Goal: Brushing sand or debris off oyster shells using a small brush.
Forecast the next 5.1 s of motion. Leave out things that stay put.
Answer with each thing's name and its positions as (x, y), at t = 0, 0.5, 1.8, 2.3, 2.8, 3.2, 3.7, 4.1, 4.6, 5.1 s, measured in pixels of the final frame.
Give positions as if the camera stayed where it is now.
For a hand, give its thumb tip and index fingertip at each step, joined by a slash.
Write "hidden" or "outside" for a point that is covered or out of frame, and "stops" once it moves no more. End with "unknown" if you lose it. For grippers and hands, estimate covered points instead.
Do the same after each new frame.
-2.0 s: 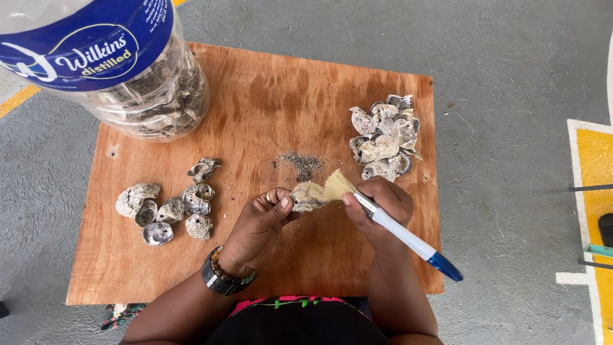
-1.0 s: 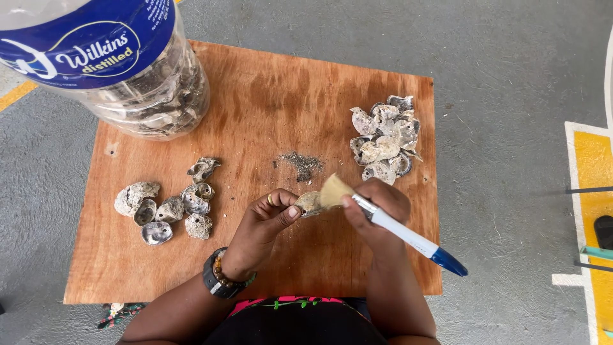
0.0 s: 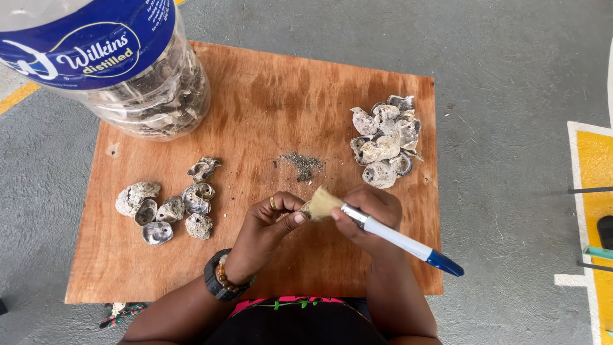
paintbrush with white and blue handle: (383, 232) (382, 233) (374, 230) (374, 234) (374, 236) (381, 237) (384, 232) (391, 223) (397, 223) (398, 221)
small oval oyster shell: (307, 210) (305, 210) (305, 203) (308, 207) (309, 208) (310, 208) (310, 207) (308, 202) (308, 204) (305, 197)
left hand: (302, 216)/(303, 213) (304, 216)/(304, 213) (307, 222)/(307, 216) (307, 224)/(298, 187) (309, 226)/(297, 187) (308, 225)/(298, 186) (310, 222)/(296, 182) (306, 217)/(291, 181) stops
right hand: (332, 209)/(346, 215) (326, 216)/(341, 216) (321, 207)/(335, 208) (321, 214)/(337, 218) (321, 218)/(336, 218) (324, 223)/(339, 224) (328, 220)/(341, 222) (343, 197)/(355, 203) (348, 196)/(359, 202) (348, 193)/(360, 201)

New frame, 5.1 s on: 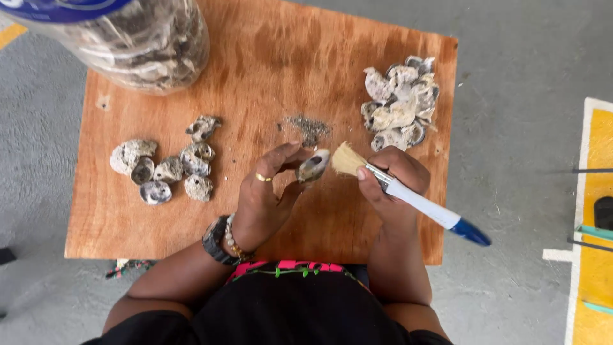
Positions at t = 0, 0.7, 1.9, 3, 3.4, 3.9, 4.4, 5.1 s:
paintbrush with white and blue handle: (410, 196) (389, 186) (400, 181) (420, 157) (435, 189) (371, 151) (358, 181) (358, 187)
small oval oyster shell: (313, 166) (309, 156) (366, 175) (380, 159) stops
large rough white oyster shell: (131, 154) (131, 154) hidden (130, 129) (153, 111) (293, 120) (297, 128) (299, 138)
left hand: (308, 182)/(295, 145) (308, 176)/(289, 138) (172, 154)/(165, 133) (148, 139)/(119, 128) (182, 122)/(168, 98) (288, 134)/(285, 130) (287, 147)/(282, 144) (288, 162)/(283, 154)
right hand: (358, 164)/(370, 173) (349, 149)/(365, 161) (387, 168)/(394, 168) (408, 151)/(413, 136) (446, 188)/(417, 146) (345, 138)/(354, 125) (323, 160)/(334, 150) (325, 171)/(337, 159)

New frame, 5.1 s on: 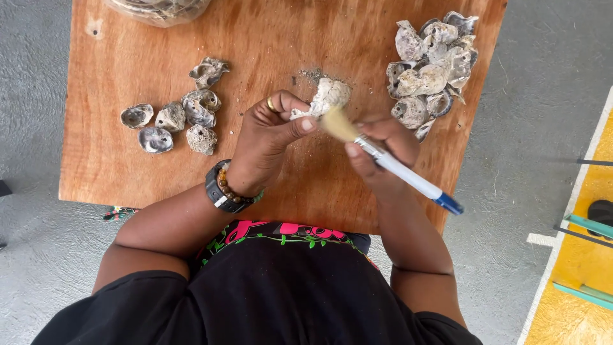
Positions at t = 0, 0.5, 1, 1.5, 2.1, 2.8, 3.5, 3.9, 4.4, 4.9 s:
paintbrush with white and blue handle: (389, 161) (373, 180) (368, 172) (386, 162) (381, 172) (429, 148) (425, 150) (428, 151) (432, 149) (440, 153)
large rough white oyster shell: (329, 97) (329, 102) (330, 99) (327, 103) (334, 107) (333, 120) (332, 127) (332, 127) (332, 125) (336, 125)
left hand: (311, 123)/(306, 114) (309, 121)/(306, 113) (306, 113)/(307, 113) (306, 111)/(305, 112) (307, 117)/(310, 117) (325, 142)/(319, 126) (323, 137)/(321, 124) stops
right hand: (355, 138)/(368, 127) (327, 159)/(336, 146) (337, 145)/(352, 132) (356, 126)/(371, 116) (336, 152)/(348, 140) (385, 119)/(395, 128) (380, 141)/(386, 141) (383, 139)/(386, 140) (379, 134)/(385, 138) (391, 132)/(395, 137)

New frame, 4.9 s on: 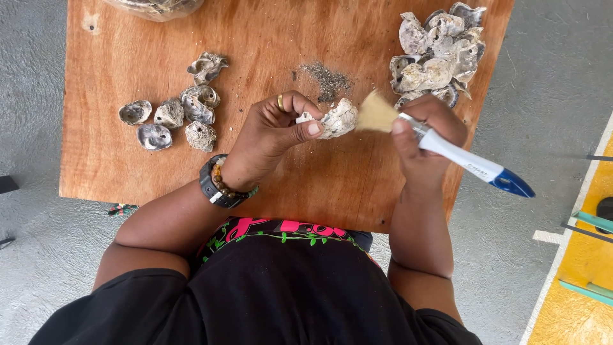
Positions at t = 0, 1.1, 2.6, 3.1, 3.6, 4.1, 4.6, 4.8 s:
paintbrush with white and blue handle: (443, 148) (409, 163) (433, 144) (439, 142) (440, 154) (439, 152) (439, 152) (451, 143)
large rough white oyster shell: (336, 119) (333, 97) (335, 113) (340, 121) (337, 119) (334, 110) (335, 118) (340, 119)
left hand: (318, 129)/(318, 119) (306, 110)/(312, 102) (309, 116)/(316, 110) (310, 119)/(316, 119) (309, 119)/(315, 115) (306, 113)/(311, 109) (312, 118)/(317, 115) (311, 120)/(315, 118)
right hand: (392, 126)/(396, 131) (373, 129)/(390, 130) (412, 133)/(405, 131) (393, 107)/(404, 117) (409, 139)/(410, 140) (389, 118)/(400, 127) (402, 139)/(403, 140) (405, 111)/(413, 117)

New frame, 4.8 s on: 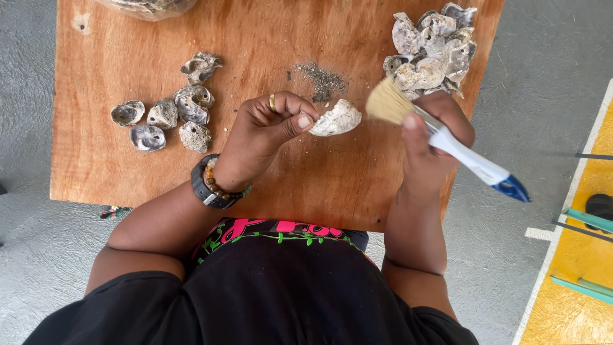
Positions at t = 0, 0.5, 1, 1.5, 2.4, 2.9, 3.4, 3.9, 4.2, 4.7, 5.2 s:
paintbrush with white and blue handle: (446, 142) (430, 155) (433, 152) (409, 167) (394, 164) (400, 165) (405, 159) (409, 148) (390, 156) (403, 161) (404, 173)
large rough white oyster shell: (336, 119) (336, 128) (339, 122) (344, 120) (331, 108) (332, 108) (328, 108) (342, 122) (324, 115) (327, 115) (330, 122)
left hand: (308, 120)/(312, 118) (316, 129)/(318, 126) (314, 128)/(315, 126) (321, 132)/(318, 126) (303, 109)/(313, 107) (304, 109)/(314, 107) (301, 107)/(311, 107) (318, 125)/(323, 122) (326, 134)/(318, 105) (322, 139)/(309, 87) (319, 142)/(313, 93)
right hand: (401, 111)/(408, 117) (398, 141)/(400, 138) (384, 113)/(398, 118) (370, 148)/(384, 138) (345, 140)/(367, 140) (354, 141)/(376, 142) (363, 136)/(383, 136) (375, 126)/(393, 112) (349, 136)/(369, 123) (365, 124)/(385, 122) (368, 146)/(385, 136)

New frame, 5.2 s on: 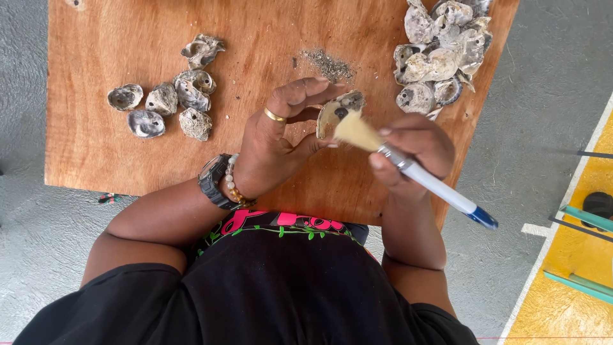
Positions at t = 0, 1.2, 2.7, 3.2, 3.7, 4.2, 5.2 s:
paintbrush with white and blue handle: (413, 171) (412, 167) (396, 172) (412, 181) (395, 175) (401, 177) (434, 170)
large rough white oyster shell: (338, 115) (338, 115) (337, 122) (338, 120) (336, 121) (338, 122) (331, 102)
left hand: (325, 135)/(321, 84) (328, 138)/(311, 76) (330, 142)/(324, 89) (330, 144)/(323, 88) (331, 146)/(323, 86) (325, 143)/(324, 86) (304, 101)/(307, 108)
right hand: (377, 142)/(395, 132) (382, 123)/(404, 125) (365, 138)/(383, 133) (376, 143)/(387, 147) (353, 143)/(369, 137) (359, 137)/(380, 131) (410, 138)/(425, 129)

